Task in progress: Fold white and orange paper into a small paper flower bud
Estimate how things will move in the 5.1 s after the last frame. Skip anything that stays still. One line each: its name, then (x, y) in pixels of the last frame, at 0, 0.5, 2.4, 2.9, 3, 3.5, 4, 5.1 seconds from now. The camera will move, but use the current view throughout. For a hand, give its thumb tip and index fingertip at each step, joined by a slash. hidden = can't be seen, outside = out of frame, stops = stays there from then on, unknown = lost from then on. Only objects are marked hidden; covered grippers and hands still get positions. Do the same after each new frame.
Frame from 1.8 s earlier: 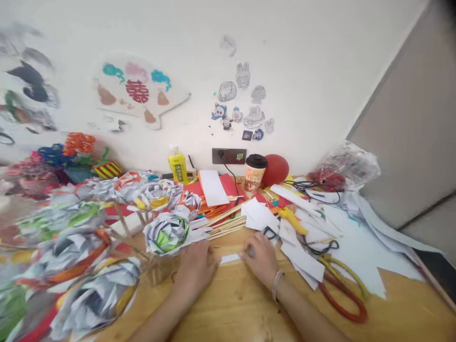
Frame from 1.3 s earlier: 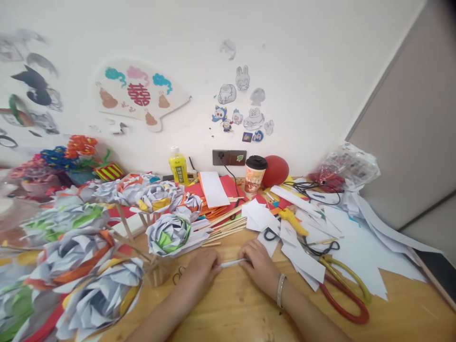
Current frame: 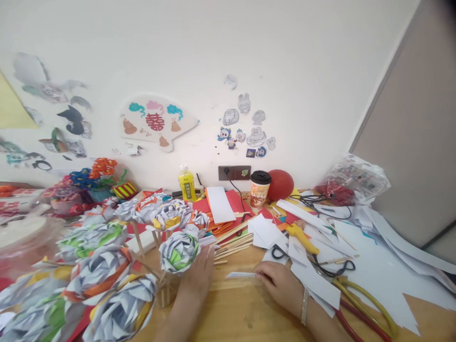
small white paper piece: (274, 256) (274, 256) (274, 256) (274, 256) (274, 256) (258, 272) (243, 284) (234, 272)
bunch of folded white paper petals: (207, 244) (210, 259) (214, 274) (208, 247) (207, 243) stops
left hand: (201, 267)/(215, 255) (199, 267)/(210, 258) (225, 277)/(227, 279) unknown
right hand: (259, 275)/(252, 280) (258, 271)/(251, 275) (202, 255)/(201, 251) (263, 244)/(261, 240) (262, 254)/(260, 250) (267, 275)/(267, 280) (238, 285)/(240, 292) (249, 279)/(248, 281)

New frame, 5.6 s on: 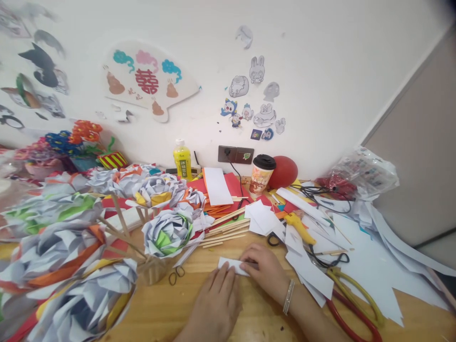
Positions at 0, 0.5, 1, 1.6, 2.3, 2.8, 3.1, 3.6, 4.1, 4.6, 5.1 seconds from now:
small white paper piece: (234, 266) (233, 265) (234, 263) (234, 263) (240, 266) (242, 266) (238, 272) (235, 278) (233, 270) (236, 273) (235, 273)
left hand: (237, 298)/(240, 280) (240, 300)/(240, 275) (240, 299)/(239, 273) (235, 301)/(237, 273) (222, 306)/(229, 278) (212, 283)/(218, 274) (218, 266)/(221, 273) (228, 275)/(230, 278) (227, 277)/(233, 281) (229, 282)/(232, 289) (231, 283)/(231, 287)
right hand: (243, 265)/(241, 267) (243, 263)/(239, 268) (243, 262)/(240, 269) (242, 262)/(240, 265) (248, 273)/(248, 259) (250, 274)/(251, 263) (243, 271)/(242, 270) (233, 281)/(234, 281) (239, 279)/(231, 281) (242, 281)/(238, 286) (239, 284)/(242, 282)

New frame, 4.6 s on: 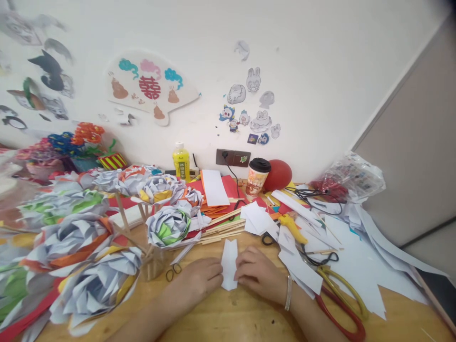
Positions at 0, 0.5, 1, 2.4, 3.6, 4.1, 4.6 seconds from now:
left hand: (224, 277)/(227, 285) (226, 279)/(226, 283) (226, 274)/(227, 276) (212, 257)/(219, 249) (218, 271)/(223, 273) (221, 272)/(227, 278) (223, 278)/(223, 283)
right hand: (236, 278)/(232, 282) (234, 281)/(236, 279) (234, 273)/(236, 275) (236, 284)/(233, 264) (235, 274)/(231, 281) (240, 267)/(237, 274) (236, 270)/(236, 274)

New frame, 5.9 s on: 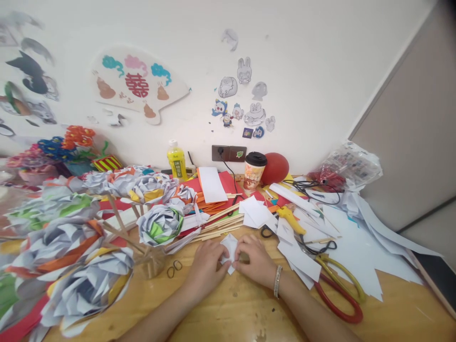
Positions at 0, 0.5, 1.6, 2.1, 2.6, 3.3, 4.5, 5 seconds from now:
small white paper piece: (229, 253) (231, 252) (232, 256) (228, 252) (228, 248) (228, 247) (229, 268) (226, 257)
left hand: (227, 262)/(228, 262) (228, 263)/(228, 262) (220, 258)/(229, 257) (221, 260)/(221, 262) (218, 254)/(220, 258) (220, 251)/(224, 249) (218, 280)/(231, 251) (217, 266)/(221, 261)
right hand: (234, 264)/(236, 262) (231, 272)/(236, 260) (241, 269)/(237, 248) (236, 259)/(238, 260) (240, 254)/(239, 258) (239, 249)/(241, 253) (238, 255)/(229, 253) (236, 259)/(235, 261)

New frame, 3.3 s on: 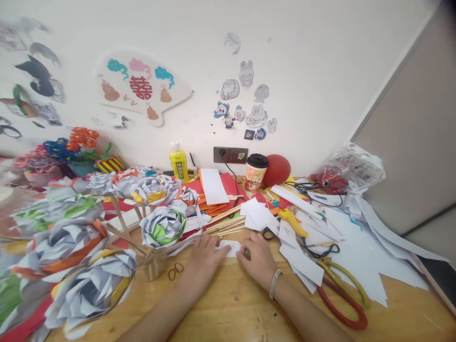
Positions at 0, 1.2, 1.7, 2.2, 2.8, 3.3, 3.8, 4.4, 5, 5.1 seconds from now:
small white paper piece: (229, 249) (231, 270) (227, 259) (227, 256) stops
left hand: (222, 253)/(225, 251) (219, 282)/(232, 253) (218, 267)/(222, 262) (217, 259)/(220, 263) (214, 256)/(214, 261) (212, 260)/(226, 260) (216, 259)/(221, 260) (218, 257)/(220, 267) (211, 252)/(208, 260) (211, 252)/(207, 257)
right hand: (240, 251)/(243, 255) (239, 257)/(231, 254) (237, 261)/(237, 263) (236, 262)/(237, 265) (239, 255)/(240, 260) (241, 255)/(242, 254) (231, 257)/(231, 254) (233, 254)/(231, 260) (235, 248)/(238, 250) (235, 249)/(237, 250)

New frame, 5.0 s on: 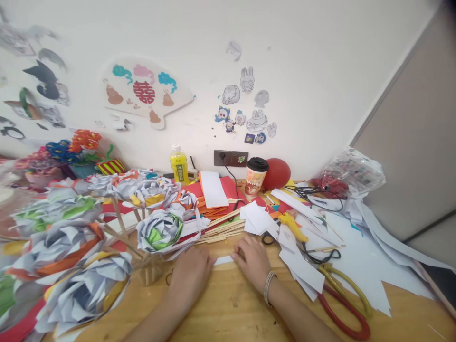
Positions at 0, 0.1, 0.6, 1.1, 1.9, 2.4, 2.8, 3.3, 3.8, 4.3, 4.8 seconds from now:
small white paper piece: (224, 259) (224, 259) (228, 264) (225, 266) (231, 256) (233, 252) (233, 252) (238, 244) (242, 247) (244, 246) (247, 240)
bunch of folded white paper petals: (195, 227) (195, 227) (195, 227) (195, 227) (195, 227) (197, 227) (198, 229) (203, 237) (228, 254) (217, 244) (205, 238)
left hand: (210, 257)/(206, 265) (210, 256)/(206, 261) (219, 264)/(216, 272) (218, 267)/(217, 276) (181, 248)/(190, 240) (186, 241)/(194, 230) (188, 244)/(197, 239) (201, 242)/(205, 234) (235, 262)/(236, 249) (222, 248)/(227, 237) (194, 244)/(205, 236)
right hand: (234, 253)/(237, 255) (234, 254)/(236, 255) (225, 265)/(227, 265) (229, 265)/(228, 271) (238, 257)/(233, 260) (240, 252)/(236, 257) (240, 253)/(235, 257) (240, 246)/(238, 256) (231, 253)/(230, 250) (237, 247)/(236, 245) (240, 244)/(238, 238)

